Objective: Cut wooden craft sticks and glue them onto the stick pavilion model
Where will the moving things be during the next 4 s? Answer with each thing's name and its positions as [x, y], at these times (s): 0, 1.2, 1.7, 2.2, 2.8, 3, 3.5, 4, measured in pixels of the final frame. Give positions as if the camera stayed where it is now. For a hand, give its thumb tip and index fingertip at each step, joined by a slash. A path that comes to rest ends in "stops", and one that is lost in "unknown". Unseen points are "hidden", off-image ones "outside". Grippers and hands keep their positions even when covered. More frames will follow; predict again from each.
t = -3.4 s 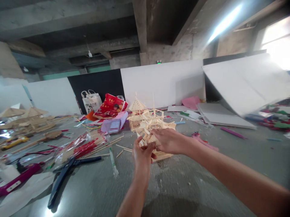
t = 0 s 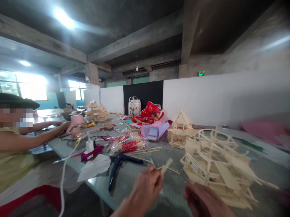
short wooden stick: [167, 165] [175, 170] [178, 173] [174, 172] hidden hidden hidden hidden
long wooden stick: hidden [171, 162] [172, 164] [165, 163] [167, 166] [171, 167] [175, 170] [172, 168]
left hand: [162, 176]/[162, 183] [185, 179]/[184, 183] [186, 183]/[185, 182] [178, 171]/[176, 174] [175, 176]/[175, 180] [176, 178]/[177, 183] [175, 180]/[176, 186] [180, 178]/[180, 180]
right hand: [188, 181]/[187, 199] [181, 182]/[180, 193] [183, 183]/[180, 188] [185, 190]/[182, 194] [186, 195]/[183, 199] [184, 195]/[182, 201] [181, 195]/[181, 203] [184, 193]/[180, 189]

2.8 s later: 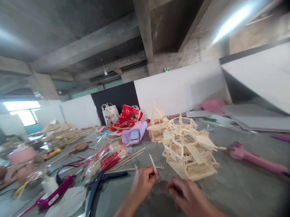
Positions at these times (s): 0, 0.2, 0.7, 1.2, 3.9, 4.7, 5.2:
dark blue cutting pliers: [100, 179] [100, 179] [100, 179] [100, 179] [94, 185] [129, 185] [140, 191]
long wooden stick: [154, 166] [156, 165] [159, 167] [154, 167] hidden hidden [139, 195]
left hand: [159, 175]/[160, 179] [160, 177]/[161, 181] [159, 180]/[161, 185] [162, 176]/[163, 177] unknown
right hand: [171, 190]/[169, 195] [169, 191]/[169, 198] [167, 193]/[168, 200] [168, 189]/[166, 186] [77, 210]/[101, 189] [134, 203]/[134, 200] unknown

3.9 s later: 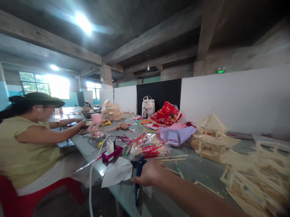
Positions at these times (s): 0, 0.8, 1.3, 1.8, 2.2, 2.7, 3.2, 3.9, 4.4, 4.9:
dark blue cutting pliers: [140, 166] [184, 192] [201, 209] outside outside outside outside outside outside outside
short wooden stick: hidden hidden outside outside outside outside outside [192, 213] [191, 212] [190, 211]
long wooden stick: hidden hidden [196, 212] [203, 214] [205, 206] [203, 215] [203, 215] [197, 199] [196, 201] [196, 203]
right hand: [132, 180]/[145, 173] outside unknown

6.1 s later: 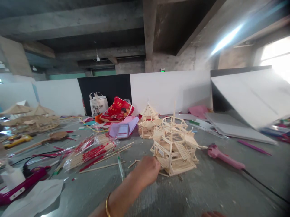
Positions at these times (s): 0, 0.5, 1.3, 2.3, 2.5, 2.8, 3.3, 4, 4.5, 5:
dark blue cutting pliers: [158, 184] [159, 167] [149, 165] [154, 167] [154, 168] [154, 168] [153, 168] [155, 169] [154, 186] [150, 183]
short wooden stick: [127, 171] [132, 174] [137, 181] [132, 169] [132, 171] [133, 171] [132, 169] [124, 185] [129, 191] [128, 191]
long wooden stick: [129, 171] [134, 174] [139, 179] [134, 168] [134, 170] [135, 170] [133, 168] [126, 184] [131, 190] [130, 190]
left hand: [156, 172]/[158, 176] [137, 170]/[134, 177] [141, 177]/[141, 183] [137, 169]/[136, 172] [136, 172]/[135, 175] [136, 173]/[136, 178] [135, 171]/[134, 178] [128, 186]/[123, 188] [133, 194]/[129, 194] [133, 193]/[128, 193]

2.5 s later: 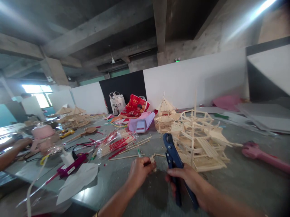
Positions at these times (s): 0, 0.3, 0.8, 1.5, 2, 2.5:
dark blue cutting pliers: [174, 162] [174, 162] [173, 162] [175, 163] [175, 179] [171, 175]
short wooden stick: [152, 163] [153, 163] [152, 161] [145, 174] [151, 180] [150, 180]
long wooden stick: [154, 162] [154, 162] [153, 160] [147, 173] [152, 179] [152, 179]
left hand: [155, 164]/[155, 167] [156, 165]/[156, 170] [155, 162]/[154, 169] [149, 175]/[145, 177] [155, 183]/[151, 182] [154, 182]/[150, 181]
right hand: [169, 171]/[168, 178] [169, 169]/[169, 178] [168, 169]/[168, 177] [179, 176]/[184, 186] [187, 197]/[188, 197] [180, 195]/[185, 194]

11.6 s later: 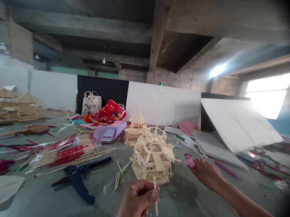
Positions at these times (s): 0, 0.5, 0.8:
pink hot glue gun: [191, 163] [194, 174] [196, 176]
short wooden stick: [155, 195] [151, 195] [160, 190]
left hand: [159, 188]/[158, 191] [155, 186]/[152, 189] [162, 182]/[158, 187]
right hand: [193, 167]/[196, 169] [196, 177]/[197, 181] unknown

